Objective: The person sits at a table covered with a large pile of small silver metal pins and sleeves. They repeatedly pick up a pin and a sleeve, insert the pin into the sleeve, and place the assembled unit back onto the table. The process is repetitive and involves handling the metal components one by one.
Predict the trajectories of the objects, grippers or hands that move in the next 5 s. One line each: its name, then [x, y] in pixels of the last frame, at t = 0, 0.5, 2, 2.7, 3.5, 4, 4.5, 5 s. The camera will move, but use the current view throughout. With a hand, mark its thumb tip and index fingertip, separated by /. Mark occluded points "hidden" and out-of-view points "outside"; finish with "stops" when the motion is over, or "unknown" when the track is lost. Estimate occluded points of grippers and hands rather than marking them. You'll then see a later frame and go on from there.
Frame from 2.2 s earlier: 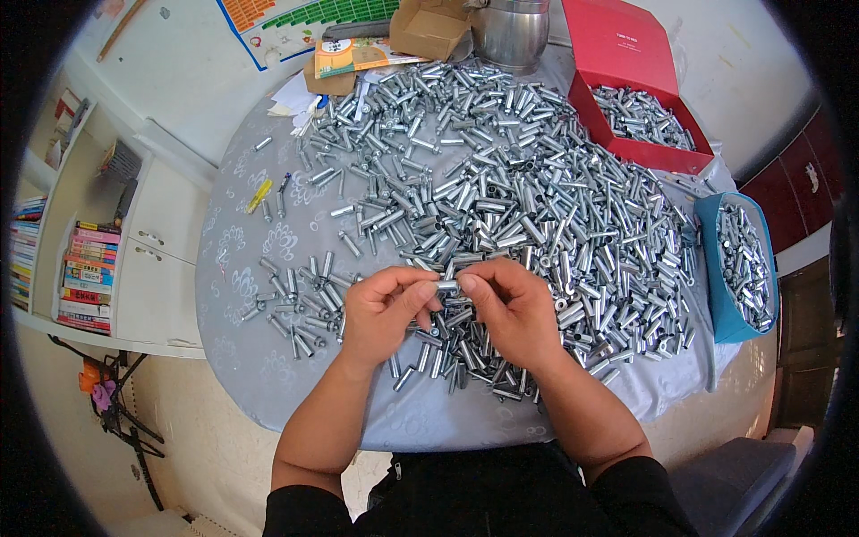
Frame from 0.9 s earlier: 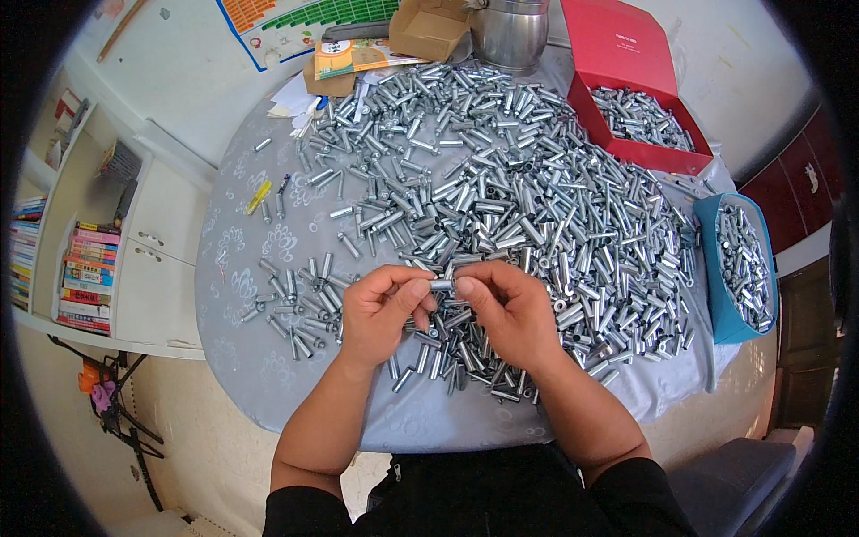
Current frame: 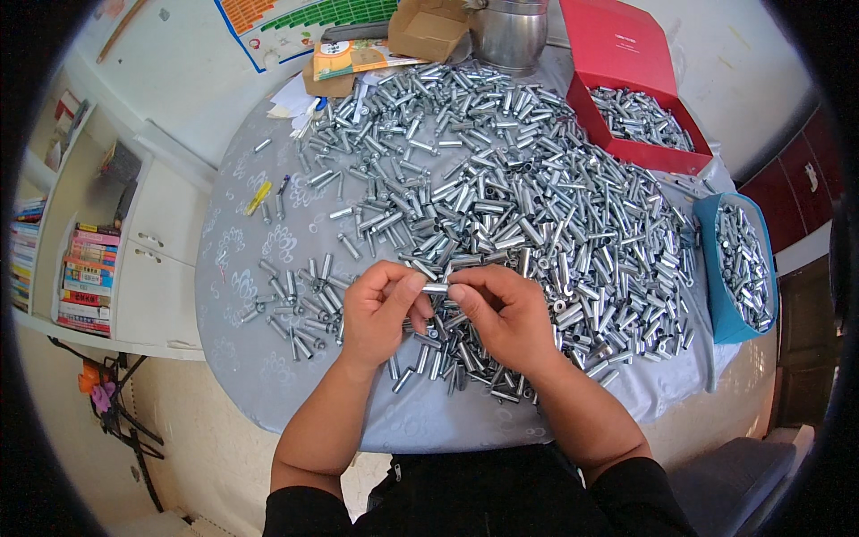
silver metal sleeve: [436, 287] [436, 284] [454, 277] hidden hidden hidden hidden hidden
silver metal sleeve: hidden hidden hidden hidden [396, 260] [438, 283] [445, 284] [448, 286]
left hand: [415, 278]/[420, 282] [415, 276]/[420, 280] [406, 273]/[404, 260] [397, 261]/[390, 228] [397, 268]/[396, 238] [418, 281]/[427, 270] [427, 287]/[438, 274] [425, 287]/[439, 280]
right hand: [459, 301]/[457, 275] [460, 297]/[461, 273] [475, 277]/[478, 271] [509, 256]/[509, 242] [494, 263]/[489, 253] [460, 287]/[461, 283] [464, 285]/[463, 283] [467, 282]/[463, 283]

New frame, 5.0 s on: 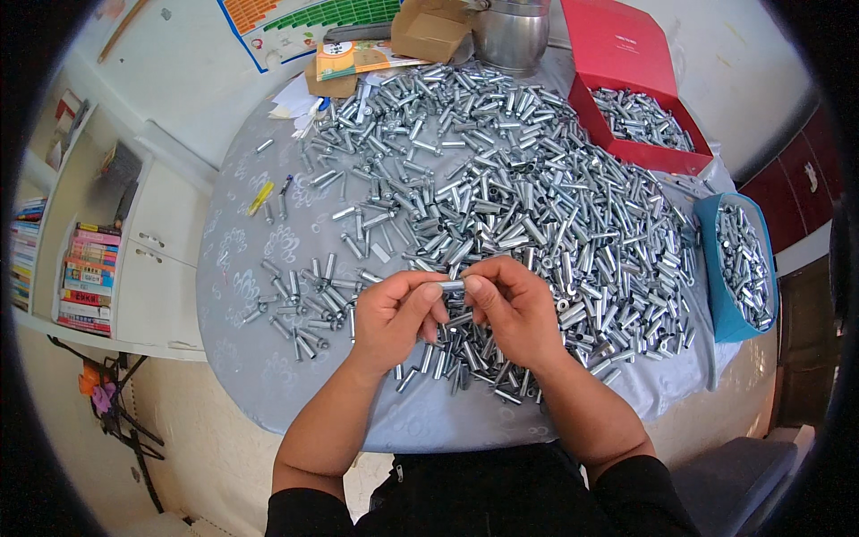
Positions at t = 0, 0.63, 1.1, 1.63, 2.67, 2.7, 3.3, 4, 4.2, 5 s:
left hand: [429, 287]/[443, 280] [425, 278]/[434, 299] [424, 278]/[435, 297] [430, 281]/[438, 298] [422, 278]/[433, 293] [422, 278]/[433, 293] [424, 279]/[435, 295] [425, 279]/[434, 297] [427, 280]/[436, 299] [428, 279]/[439, 279]
right hand: [471, 282]/[467, 282] [471, 282]/[470, 262] [467, 288]/[468, 267] [464, 288]/[468, 269] [463, 291]/[465, 270] [463, 292]/[465, 271] [462, 293]/[465, 274] [464, 291]/[465, 270] [462, 295]/[461, 275] [470, 290]/[471, 276]

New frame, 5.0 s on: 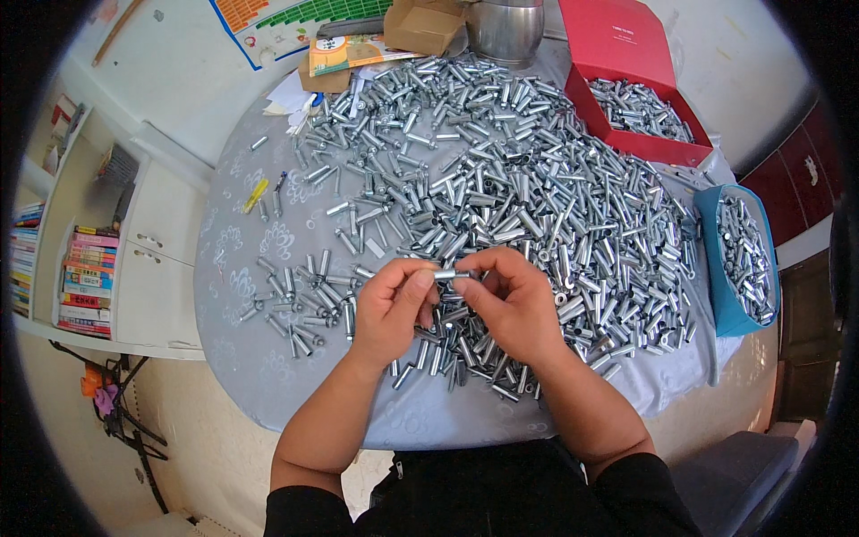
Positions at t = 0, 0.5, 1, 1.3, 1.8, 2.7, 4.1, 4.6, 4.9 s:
silver metal sleeve: [444, 274] [444, 271] [492, 235] [447, 274] [527, 206] hidden hidden hidden hidden
silver metal pin: hidden [420, 275] [400, 250] [427, 276] [354, 251] hidden hidden hidden hidden
left hand: [422, 274]/[434, 273] [430, 281]/[433, 264] [383, 257]/[392, 250] [418, 280]/[419, 271] [349, 246]/[351, 245] [388, 294]/[380, 286] [418, 279]/[430, 273] [411, 274]/[425, 271] [419, 279]/[430, 266]
right hand: [465, 285]/[466, 270] [467, 278]/[466, 265] [501, 250]/[503, 236] [470, 275]/[468, 257] [529, 242]/[535, 218] [490, 259]/[485, 243] [470, 266]/[462, 256] [463, 275]/[462, 275] [463, 274]/[461, 278]

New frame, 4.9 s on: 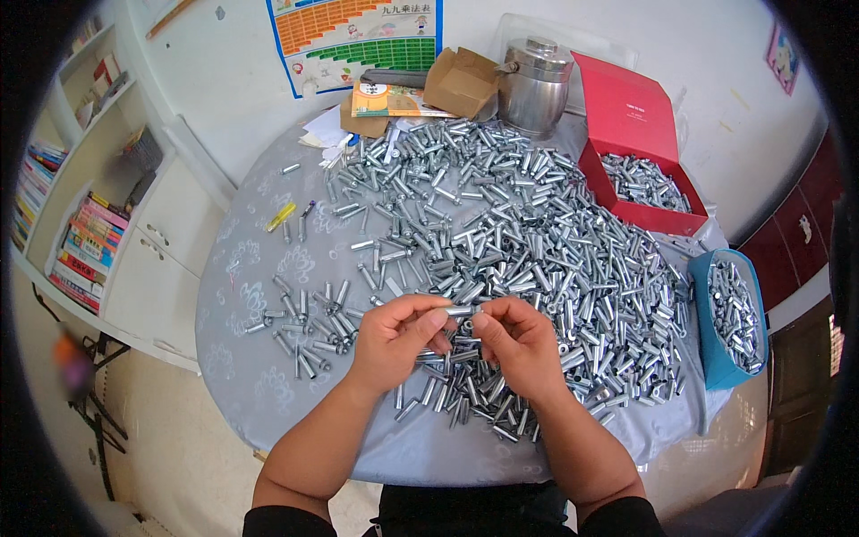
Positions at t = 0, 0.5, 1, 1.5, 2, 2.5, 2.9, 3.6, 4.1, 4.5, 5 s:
silver metal sleeve: [459, 310] [459, 313] [460, 314] [461, 313] [458, 311] [447, 307] [445, 304] [502, 290] hidden hidden hidden
silver metal sleeve: hidden hidden hidden hidden hidden hidden hidden hidden hidden [362, 316] [443, 315]
left hand: [438, 316]/[448, 306] [436, 315]/[446, 304] [437, 315]/[448, 304] [437, 314]/[448, 304] [436, 313]/[446, 303] [426, 304]/[436, 299] [424, 302]/[434, 295] [421, 299]/[422, 299] [385, 284]/[387, 278] [345, 318]/[352, 308] [425, 324]/[426, 311]
right hand: [480, 316]/[475, 320] [478, 321]/[475, 300] [480, 318]/[477, 304] [481, 316]/[475, 305] [480, 314]/[476, 306] [480, 319]/[487, 287] [480, 321]/[485, 296] [503, 300]/[506, 285] [529, 289]/[524, 288] [529, 293]/[527, 282] [484, 311]/[477, 319]

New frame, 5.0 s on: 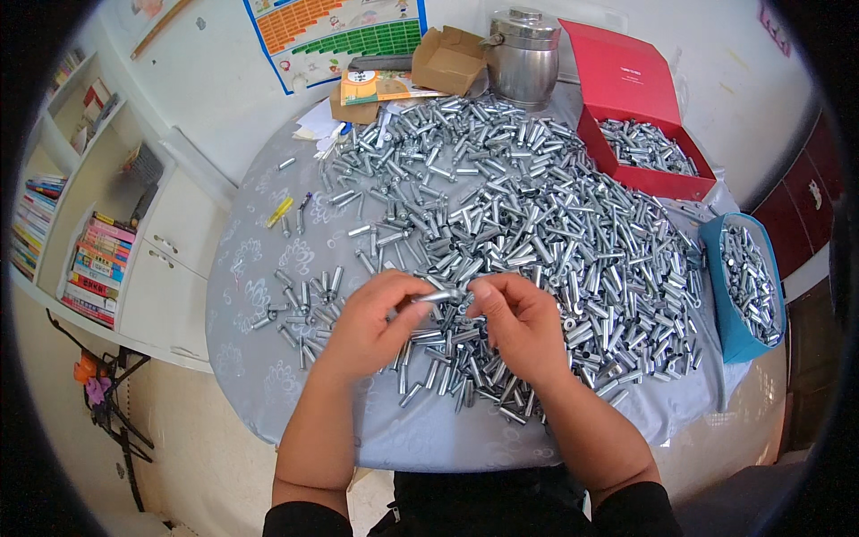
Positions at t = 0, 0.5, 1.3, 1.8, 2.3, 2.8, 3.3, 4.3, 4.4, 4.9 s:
left hand: [422, 306]/[423, 292] [442, 311]/[446, 296] [436, 296]/[446, 292] [434, 294]/[443, 290] [430, 292]/[441, 289] [433, 294]/[444, 289] [426, 284]/[435, 304] [422, 278]/[431, 313] [420, 277]/[429, 312] [437, 297]/[443, 289]
right hand: [482, 288]/[477, 298] [477, 294]/[478, 317] [473, 302]/[471, 286] [470, 303]/[470, 285] [471, 300]/[471, 288] [472, 304]/[472, 289] [473, 308]/[473, 290] [463, 317]/[467, 289] [467, 313]/[471, 291] [475, 301]/[477, 287]

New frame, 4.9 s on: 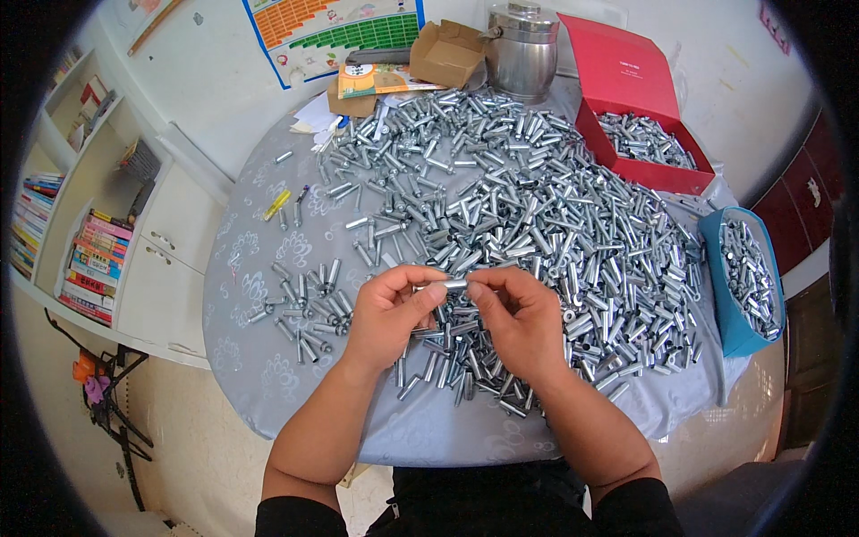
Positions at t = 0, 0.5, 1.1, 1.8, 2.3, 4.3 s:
silver metal sleeve: [455, 283] [480, 261] hidden hidden hidden hidden
silver metal sleeve: hidden hidden hidden hidden [372, 265] [454, 282]
left hand: [436, 288]/[441, 280] [424, 279]/[434, 276] [352, 257]/[352, 245] [363, 267]/[352, 265] [367, 278]/[359, 276] [431, 287]/[440, 280]
right hand: [474, 292]/[476, 278] [482, 282]/[486, 264] [537, 256]/[538, 246] [517, 263]/[516, 250] [505, 268]/[501, 260] [473, 288]/[471, 278]

